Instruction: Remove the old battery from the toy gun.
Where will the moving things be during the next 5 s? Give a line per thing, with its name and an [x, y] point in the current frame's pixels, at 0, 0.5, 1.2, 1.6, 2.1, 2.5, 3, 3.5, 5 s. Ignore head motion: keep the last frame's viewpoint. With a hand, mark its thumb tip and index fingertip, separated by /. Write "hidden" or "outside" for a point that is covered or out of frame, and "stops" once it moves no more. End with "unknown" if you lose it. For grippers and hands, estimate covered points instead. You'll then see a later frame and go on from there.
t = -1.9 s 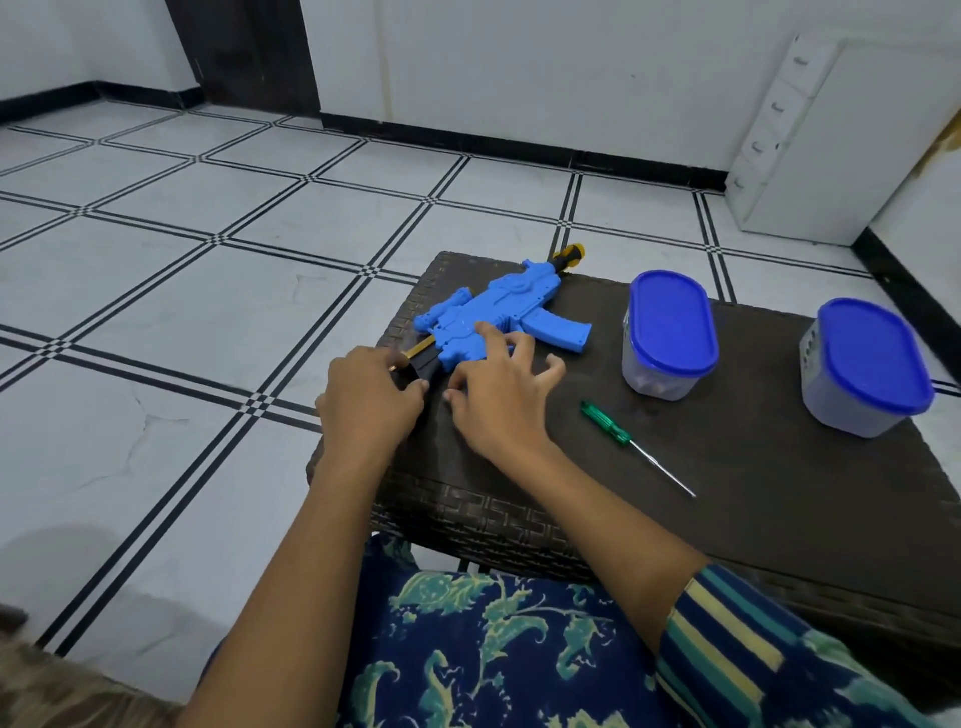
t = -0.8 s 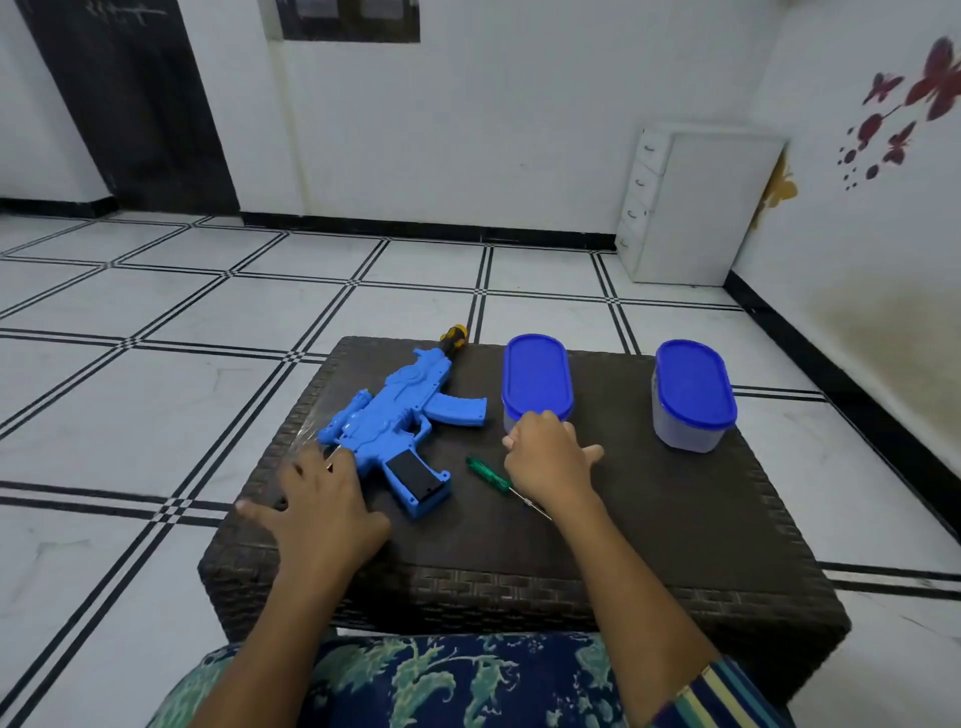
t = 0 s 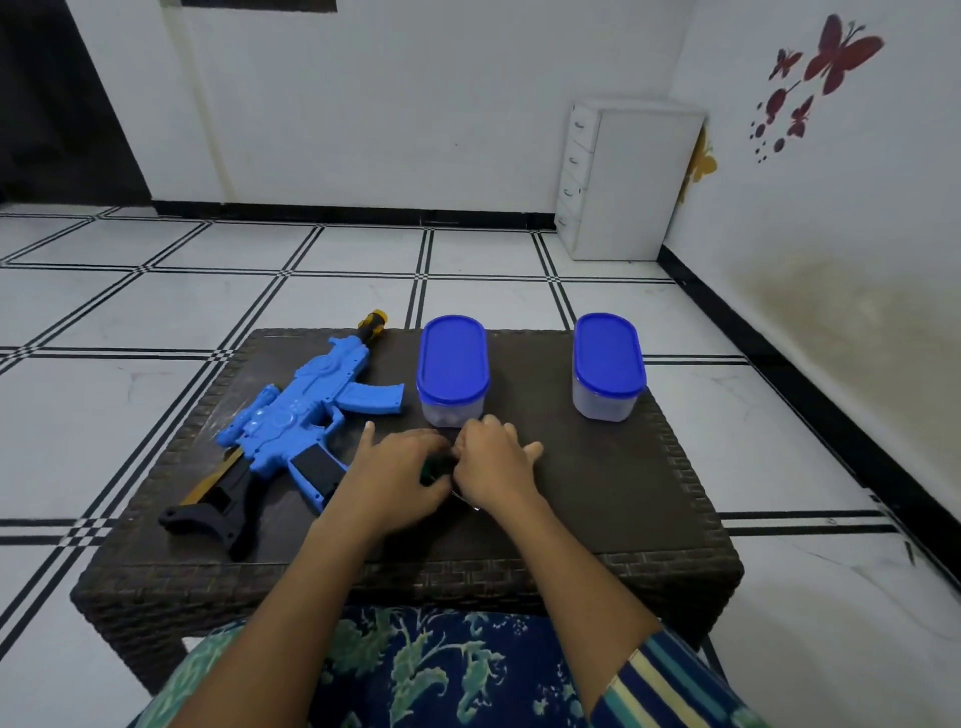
green-handled screwdriver: [444, 474] [444, 474] [444, 474] [444, 474] [444, 474] [393, 461] [403, 426] [354, 421] [383, 423]
black battery cover: [318, 468] [318, 468] [329, 457] [424, 444] [492, 448] stops
left hand: [450, 469]/[457, 445] [378, 492]/[355, 448] [335, 437]/[347, 430] [406, 422]/[411, 440] [309, 510]/[359, 449] [338, 529]/[375, 466] [368, 517]/[355, 433] [367, 518]/[362, 437] [367, 482]/[370, 443]
right hand: [459, 451]/[458, 440] [409, 473]/[393, 452] [348, 450]/[334, 427] [419, 422]/[430, 409] [497, 423]/[500, 430] [399, 462]/[427, 461] [400, 429]/[414, 435] [346, 420]/[364, 425] [362, 434]/[361, 452]

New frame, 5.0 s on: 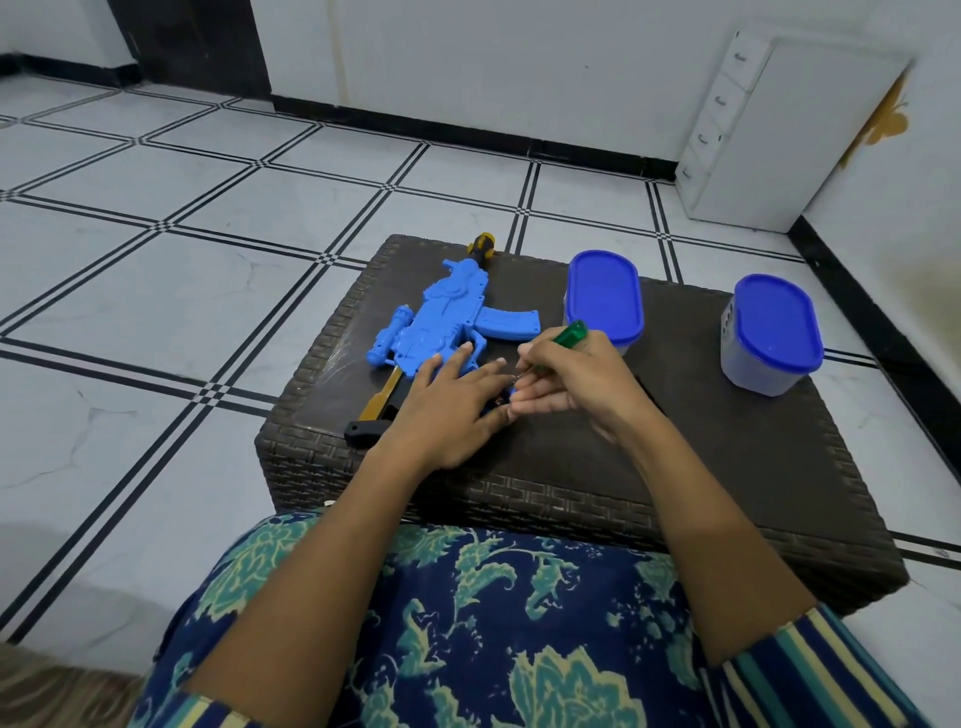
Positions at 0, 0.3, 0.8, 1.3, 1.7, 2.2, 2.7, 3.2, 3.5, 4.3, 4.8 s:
green-handled screwdriver: [559, 345] [578, 343] [615, 319] [716, 327] [636, 338] [548, 343] [559, 342] [568, 341] [581, 334] [537, 349] [516, 376]
left hand: [515, 401]/[515, 365] [507, 378]/[510, 370] [501, 313]/[483, 358] [595, 418]/[597, 401] [531, 420]/[519, 357] [499, 424]/[517, 365] [497, 423]/[513, 368] [517, 424]/[507, 379] [506, 398]/[497, 363] [467, 350]/[461, 362] [461, 348]/[463, 353]
right hand: [523, 353]/[519, 370] [555, 331]/[547, 353] [595, 307]/[584, 330] [692, 302]/[675, 329] [599, 326]/[593, 350] [523, 344]/[528, 374] [535, 344]/[529, 369] [549, 330]/[543, 356] [552, 312]/[553, 356] [502, 345]/[517, 369] [482, 388]/[498, 400]

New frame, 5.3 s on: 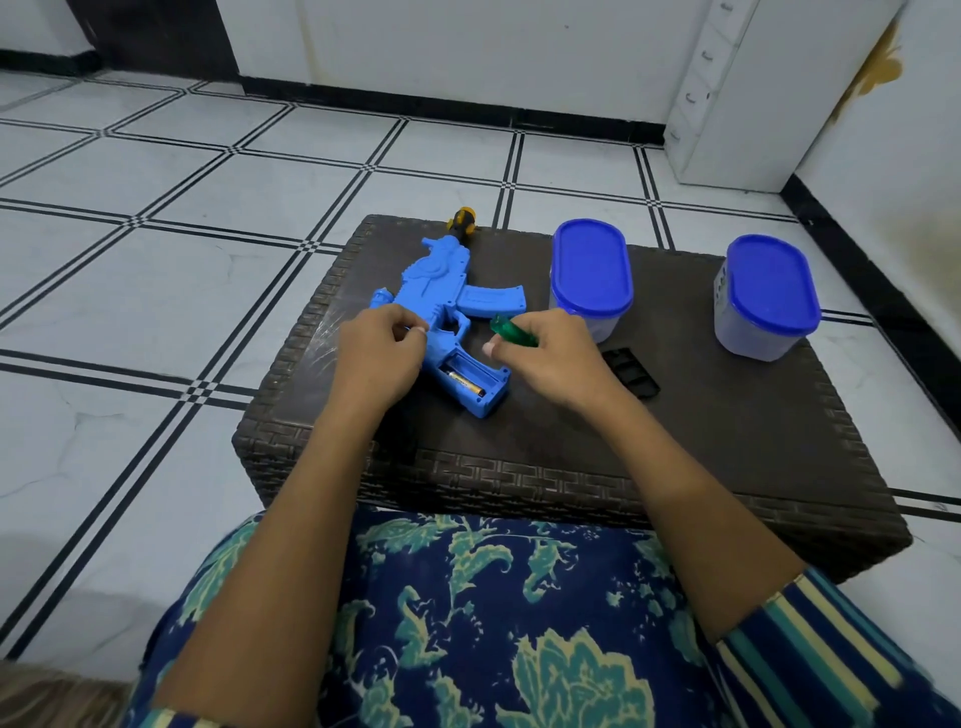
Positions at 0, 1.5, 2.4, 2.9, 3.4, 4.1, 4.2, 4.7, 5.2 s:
blue toy gun: [426, 300] [477, 238] [520, 261] [445, 215] [419, 208] [365, 255] [371, 263] [372, 281] [380, 290]
green-handled screwdriver: [515, 335] [500, 383] [469, 376] [512, 359] [467, 354] [445, 367] [453, 367] [451, 367] [496, 375]
black and copper battery: [466, 384] hidden hidden [472, 356] [457, 397] stops
left hand: [415, 328]/[426, 329] [414, 318]/[388, 268] [419, 327]/[408, 309] [420, 331]/[386, 317] [422, 322]/[388, 336] [400, 329]/[358, 343] [404, 333]/[364, 348] [410, 346]/[365, 358] [412, 356]/[362, 370]
right hand: [487, 342]/[517, 367] [474, 345]/[455, 348] [461, 335]/[437, 338] [483, 351]/[468, 341] [453, 352]/[457, 350] [466, 393]/[464, 375] [476, 391]/[475, 372] [444, 368]/[460, 358] [501, 372]/[513, 363]

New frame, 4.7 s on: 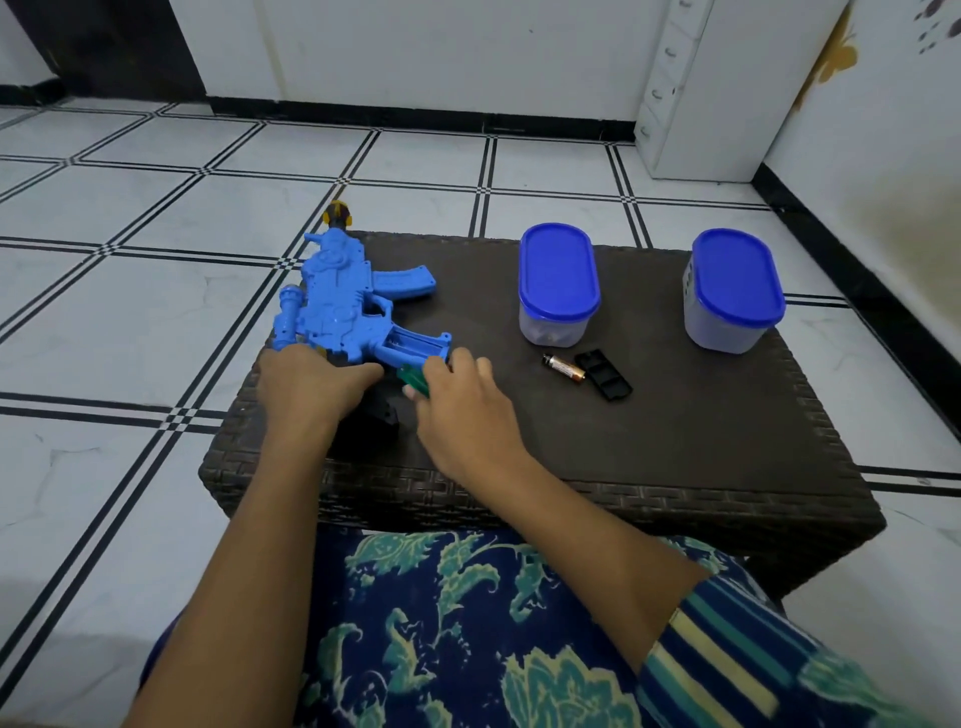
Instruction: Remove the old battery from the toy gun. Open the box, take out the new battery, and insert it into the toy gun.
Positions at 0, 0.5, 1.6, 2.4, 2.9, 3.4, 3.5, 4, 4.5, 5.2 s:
blue toy gun: [336, 300] [346, 309] [365, 321] stops
green-handled screwdriver: [419, 383] [467, 387] [554, 388] [566, 397] stops
clear plastic box: [724, 321] [724, 321] [724, 321] [729, 323] [732, 324] [703, 307] [701, 310] [682, 313] [695, 307] [686, 308]
blue oval lid: [737, 276] [737, 276] [737, 276] [749, 275] [752, 271] [719, 266] [723, 269] [702, 275] [580, 226] [559, 255]
left hand: [379, 363]/[333, 379] [383, 373]/[332, 390] [379, 384]/[334, 363] [681, 311]/[687, 298] [775, 323]/[744, 290] [743, 329]/[758, 274] [745, 327]/[800, 259] [703, 336]/[776, 284] [525, 207]/[525, 200] [517, 343]/[480, 356]
right hand: [413, 384]/[430, 372] [472, 383]/[486, 372] [544, 374]/[555, 362] [686, 334]/[773, 307] [689, 343]/[736, 323] [671, 345]/[715, 314] [675, 342]/[715, 321] [671, 337]/[691, 324] [669, 359]/[738, 293] [583, 340]/[581, 337]

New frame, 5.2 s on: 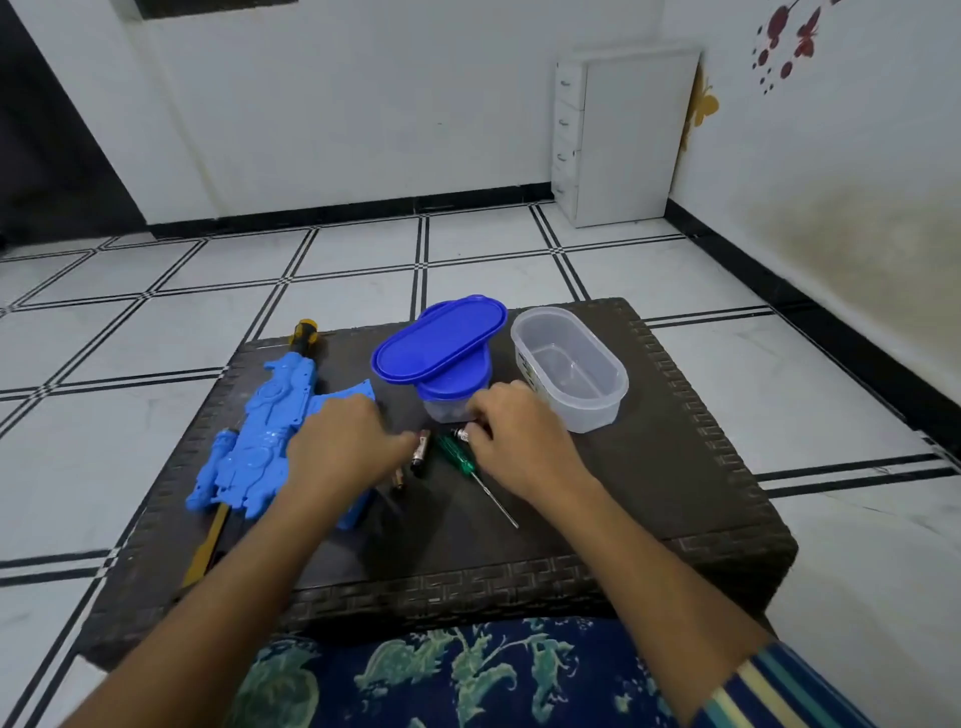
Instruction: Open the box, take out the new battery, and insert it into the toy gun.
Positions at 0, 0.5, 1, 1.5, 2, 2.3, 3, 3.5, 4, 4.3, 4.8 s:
black and copper battery: [463, 434] [437, 425] hidden hidden hidden hidden hidden hidden hidden hidden hidden
black and copper battery: [398, 477] [353, 441] [291, 395] [304, 408] [443, 343] [560, 345] hidden hidden hidden hidden hidden
black and copper battery: [420, 450] [420, 450] [392, 450] [365, 450] [544, 339] [583, 360] hidden hidden hidden hidden hidden
clear plastic box: [569, 371] [569, 371] [569, 371] [569, 371] [569, 371] [569, 371] [569, 371] [579, 396] [568, 394] stops
blue oval lid: [440, 338] [440, 338] [440, 338] [440, 338] [440, 338] [440, 338] [442, 342] [559, 337] [572, 344] [567, 349] [573, 352]
left hand: [410, 429]/[374, 451] [350, 411]/[349, 448] [292, 393]/[302, 405] [308, 408]/[311, 422] [452, 341]/[440, 356] [568, 342]/[554, 348] [438, 349]/[389, 365] [600, 376]/[586, 375] [554, 362]/[538, 395] [553, 374]/[551, 402] [560, 378]/[550, 401]
right hand: [472, 415]/[473, 411] [442, 423]/[438, 412] [367, 452]/[347, 425] [374, 457]/[362, 450] [535, 342]/[531, 339] [581, 352]/[570, 361] [596, 331]/[589, 325] [582, 328]/[592, 378] [605, 325]/[608, 368] [603, 336]/[613, 377] [594, 350]/[627, 343]

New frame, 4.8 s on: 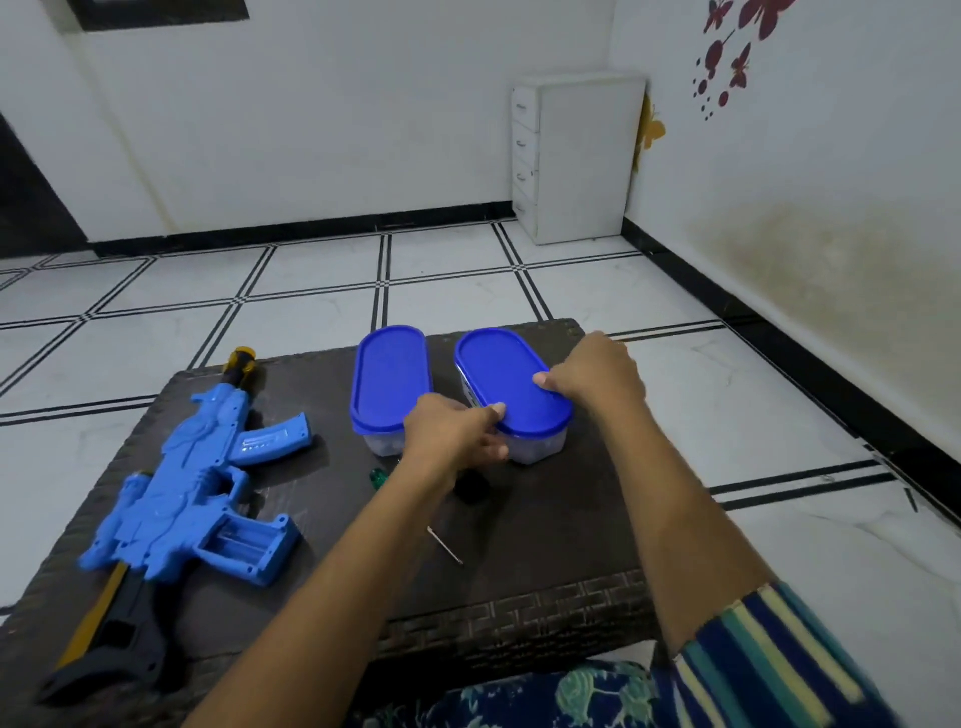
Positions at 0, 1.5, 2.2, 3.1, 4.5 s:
blue oval lid: [512, 380] [496, 391] stops
clear plastic box: [392, 422] [390, 425] [394, 424] [394, 396] [371, 398]
blue oval lid: [392, 378] [381, 371] [385, 383] [411, 351] [528, 366]
red battery: hidden hidden hidden [401, 396] [381, 405]
left hand: [501, 405]/[493, 429] [336, 378]/[351, 365] [381, 449]/[362, 430] [389, 424]/[389, 384] [310, 470]/[306, 455]
right hand: [538, 375]/[570, 367] [337, 432]/[377, 396] [347, 407]/[362, 384] [398, 372]/[406, 374] [392, 383]/[389, 374]

